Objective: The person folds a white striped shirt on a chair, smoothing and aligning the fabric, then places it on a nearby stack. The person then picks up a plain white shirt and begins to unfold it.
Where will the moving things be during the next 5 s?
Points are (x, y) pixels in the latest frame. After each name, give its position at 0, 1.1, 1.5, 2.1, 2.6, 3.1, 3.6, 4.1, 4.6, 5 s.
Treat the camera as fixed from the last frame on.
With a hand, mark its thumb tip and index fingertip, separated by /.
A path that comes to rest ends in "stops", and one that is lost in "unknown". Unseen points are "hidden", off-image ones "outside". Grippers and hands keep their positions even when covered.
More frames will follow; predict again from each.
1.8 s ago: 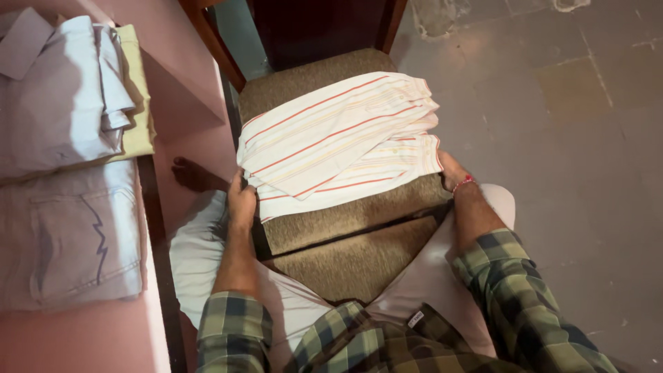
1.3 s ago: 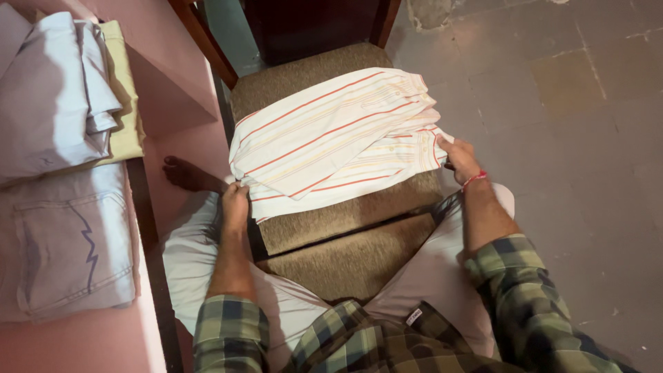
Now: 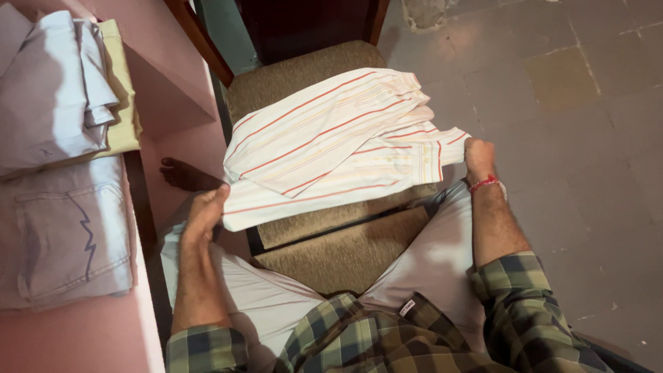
left hand: (225, 184)/(235, 192) (250, 186)/(250, 192) (240, 172)/(243, 174) (228, 182)/(233, 183) (234, 180)/(224, 179) (283, 174)/(258, 156) (283, 163)/(257, 149) (290, 152)/(268, 138) (310, 157)/(293, 132) (335, 183)/(324, 173)
right hand: (467, 144)/(463, 148) (422, 130)/(419, 128) (411, 118)/(407, 125) (427, 119)/(439, 115) (427, 120)/(449, 113) (407, 127)/(415, 115) (410, 126)/(415, 115) (414, 122)/(419, 113) (428, 114)/(435, 102) (426, 116)/(426, 107)

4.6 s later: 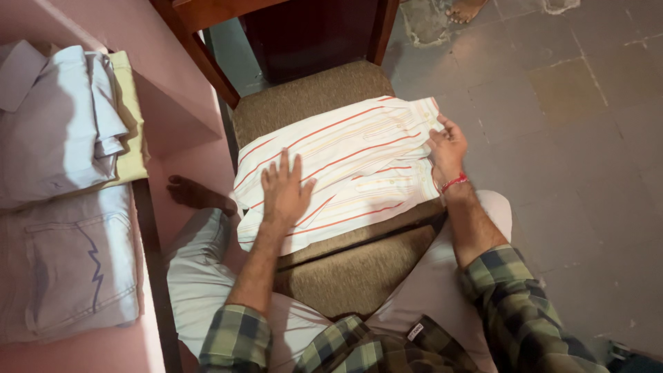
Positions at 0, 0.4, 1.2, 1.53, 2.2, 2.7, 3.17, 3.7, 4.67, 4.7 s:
left hand: (314, 178)/(297, 153) (339, 204)/(328, 194) (329, 202)/(325, 200) (333, 199)/(323, 197) (333, 194)/(321, 165) (332, 187)/(316, 162) (328, 179)/(308, 154) (321, 168)/(300, 146) stops
right hand: (432, 132)/(438, 120) (429, 135)/(430, 126) (428, 136)/(430, 126) (424, 140)/(424, 130) (430, 137)/(431, 124) (415, 142)/(419, 132) (418, 140)/(429, 128) (415, 144)/(426, 132) (380, 126)/(399, 106) (380, 126)/(399, 106)

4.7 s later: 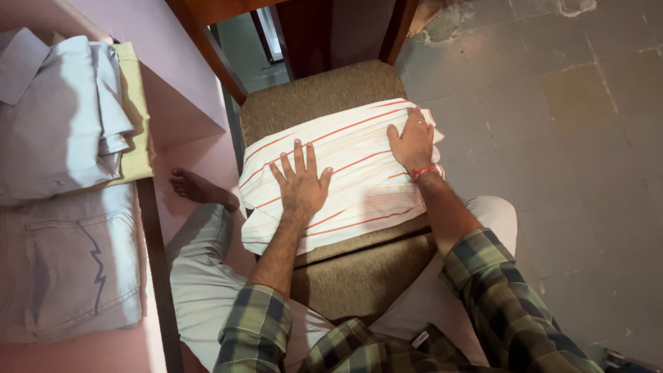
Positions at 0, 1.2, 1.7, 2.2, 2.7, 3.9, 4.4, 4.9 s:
white shirt with red stripes: (337, 175) (334, 177) (340, 179) (338, 180) (346, 181) (322, 180) (326, 185) (326, 186)
left hand: (330, 170)/(307, 145) (371, 191)/(349, 160) (390, 193)/(368, 162) (425, 209)/(424, 178) (425, 195)/(409, 160) (341, 160)/(338, 147) (344, 191)/(325, 183) (341, 216)/(321, 197)
right hand: (390, 127)/(411, 107) (433, 148)/(428, 150) (443, 166)/(438, 172) (441, 159)/(428, 158) (467, 157)/(450, 145) (396, 202)/(397, 172) (401, 213)/(396, 192) (400, 211)/(403, 192)

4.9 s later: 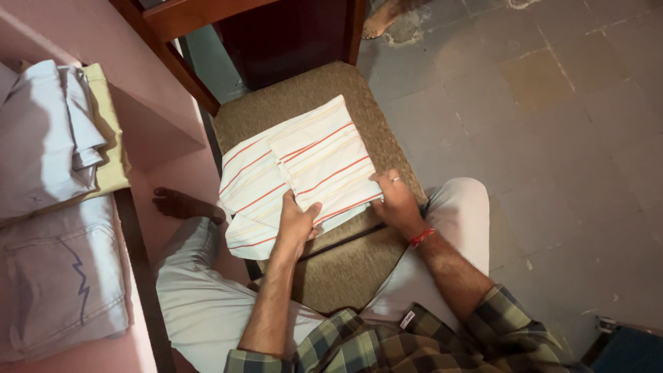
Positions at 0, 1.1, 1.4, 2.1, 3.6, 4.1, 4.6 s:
left hand: (317, 207)/(297, 192) (330, 155)/(311, 131) (342, 98)/(333, 95) (339, 94)/(333, 98) (359, 196)/(359, 192) (356, 210)/(353, 205) (341, 214)/(337, 212)
right hand: (372, 195)/(371, 177) (372, 204)/(374, 198) (377, 189)/(381, 194) (377, 188)/(383, 191) (372, 200)/(379, 188) (376, 189)/(379, 180) (363, 205)/(369, 175)

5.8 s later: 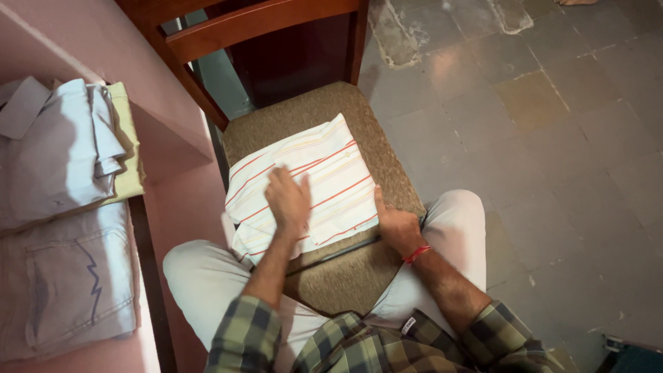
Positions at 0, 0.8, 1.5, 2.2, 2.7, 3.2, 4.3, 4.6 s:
left hand: (307, 177)/(285, 168) (301, 149)/(288, 137) (329, 139)/(321, 123) (370, 205)/(354, 173) (370, 238)/(366, 199) (364, 223)/(365, 198) (295, 157)/(266, 158) (278, 152)/(271, 156)
right hand: (384, 214)/(379, 186) (380, 213)/(377, 210) (379, 215)/(378, 210) (380, 221)/(375, 210) (381, 219)/(380, 208) (377, 215)/(380, 208) (363, 202)/(370, 181) (356, 206)/(361, 188)

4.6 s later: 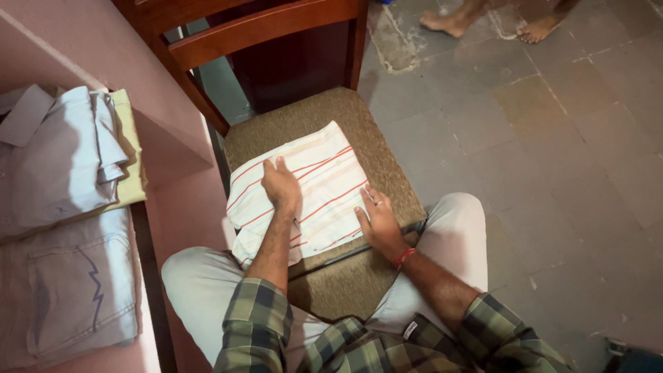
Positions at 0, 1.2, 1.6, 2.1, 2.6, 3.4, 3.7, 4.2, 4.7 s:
left hand: (279, 155)/(272, 159) (340, 220)/(335, 188) (347, 245)/(336, 197) (347, 244)/(336, 199) (356, 186)/(339, 157) (352, 181)/(336, 158) (354, 187)/(336, 163) (352, 199)/(337, 173) (348, 216)/(330, 189)
right hand: (357, 209)/(362, 191) (343, 206)/(349, 179) (343, 206)/(348, 179) (343, 206)/(349, 179) (345, 206)/(348, 179) (343, 209)/(351, 181) (345, 209)/(350, 181) (346, 206)/(348, 181) (340, 207)/(346, 181)

